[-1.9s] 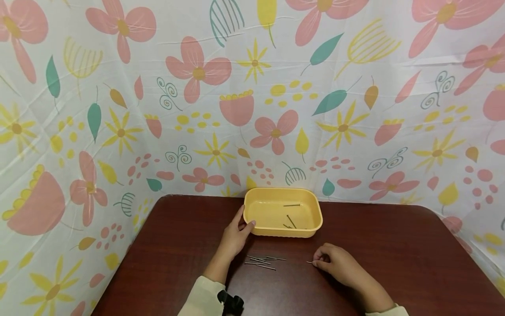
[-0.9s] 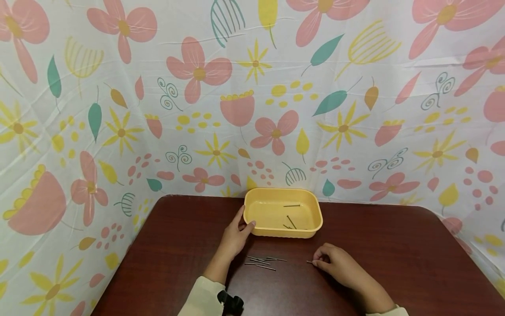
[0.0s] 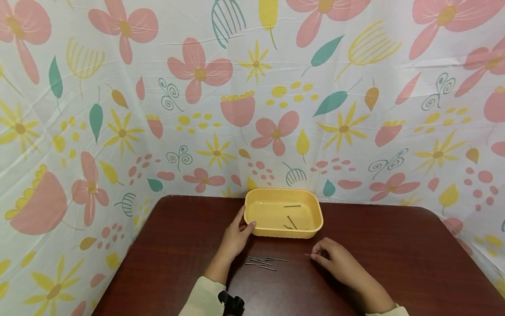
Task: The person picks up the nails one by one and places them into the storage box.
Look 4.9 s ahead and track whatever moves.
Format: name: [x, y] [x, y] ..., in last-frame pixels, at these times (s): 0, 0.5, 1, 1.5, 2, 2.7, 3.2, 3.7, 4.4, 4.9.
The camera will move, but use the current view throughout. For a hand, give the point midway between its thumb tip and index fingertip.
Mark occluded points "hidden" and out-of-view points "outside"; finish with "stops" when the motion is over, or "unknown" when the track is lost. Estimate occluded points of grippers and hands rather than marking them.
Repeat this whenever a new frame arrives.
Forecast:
metal nail: [309, 255] [306, 246] [302, 236] [297, 226] [292, 217] [288, 213] [281, 227] stops
right hand: [320, 256] [317, 248] [312, 238] [308, 229] [302, 221] [299, 216] [295, 211] [295, 209] [299, 209] [306, 211]

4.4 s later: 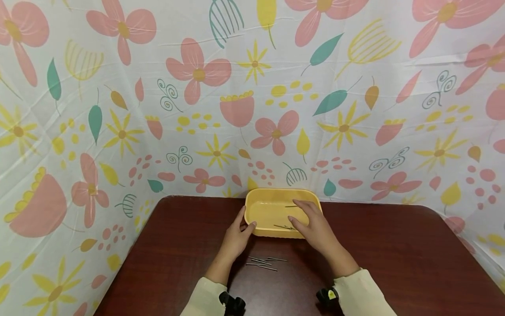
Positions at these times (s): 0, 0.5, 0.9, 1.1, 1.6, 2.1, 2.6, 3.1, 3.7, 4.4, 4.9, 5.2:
left hand: [258, 213] [258, 213] [258, 213] [258, 213] [258, 213] [258, 214] [258, 213] [258, 213] [254, 211] [255, 209] [265, 222] [268, 231]
right hand: [300, 209] [306, 211] [314, 210] [319, 209] [324, 212] [328, 214] stops

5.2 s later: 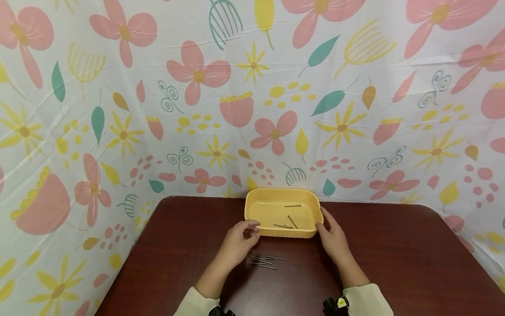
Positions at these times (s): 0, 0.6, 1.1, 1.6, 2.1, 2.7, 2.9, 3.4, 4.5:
metal nail: hidden hidden hidden hidden [265, 258] [267, 258] [267, 258] [266, 256] [264, 246]
left hand: [268, 230] [271, 251] [269, 257] [269, 258] [267, 259] [267, 259] [267, 258] [267, 257] [264, 248]

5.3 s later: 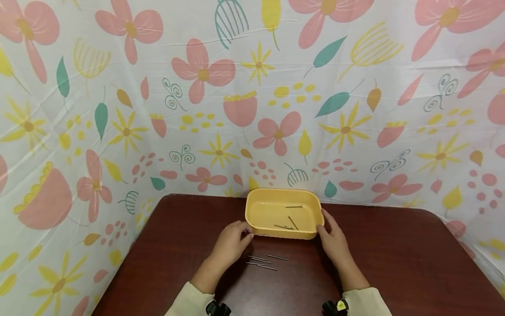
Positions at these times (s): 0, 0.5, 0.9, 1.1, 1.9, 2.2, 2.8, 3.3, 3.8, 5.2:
metal nail: [260, 234] [261, 223] [262, 214] [261, 211] [263, 207] [263, 225] stops
left hand: [261, 235] [262, 226] [263, 217] [262, 214] [264, 210] [264, 203] [264, 203] [266, 209] [269, 217] [282, 253]

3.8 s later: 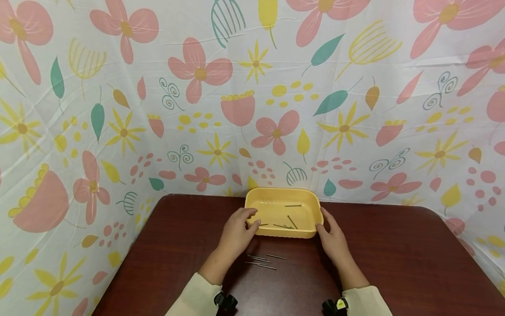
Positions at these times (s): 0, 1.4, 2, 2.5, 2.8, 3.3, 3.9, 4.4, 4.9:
left hand: [268, 216] [282, 253] [281, 256] [279, 257] [278, 258] [278, 258] [279, 257] [279, 256] [280, 250]

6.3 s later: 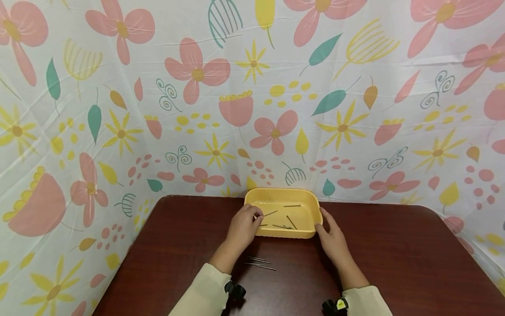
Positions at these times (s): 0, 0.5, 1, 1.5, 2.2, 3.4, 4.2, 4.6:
left hand: [271, 218] [269, 213] [270, 204] [268, 203] [270, 209] [264, 235] [263, 257] [260, 258]

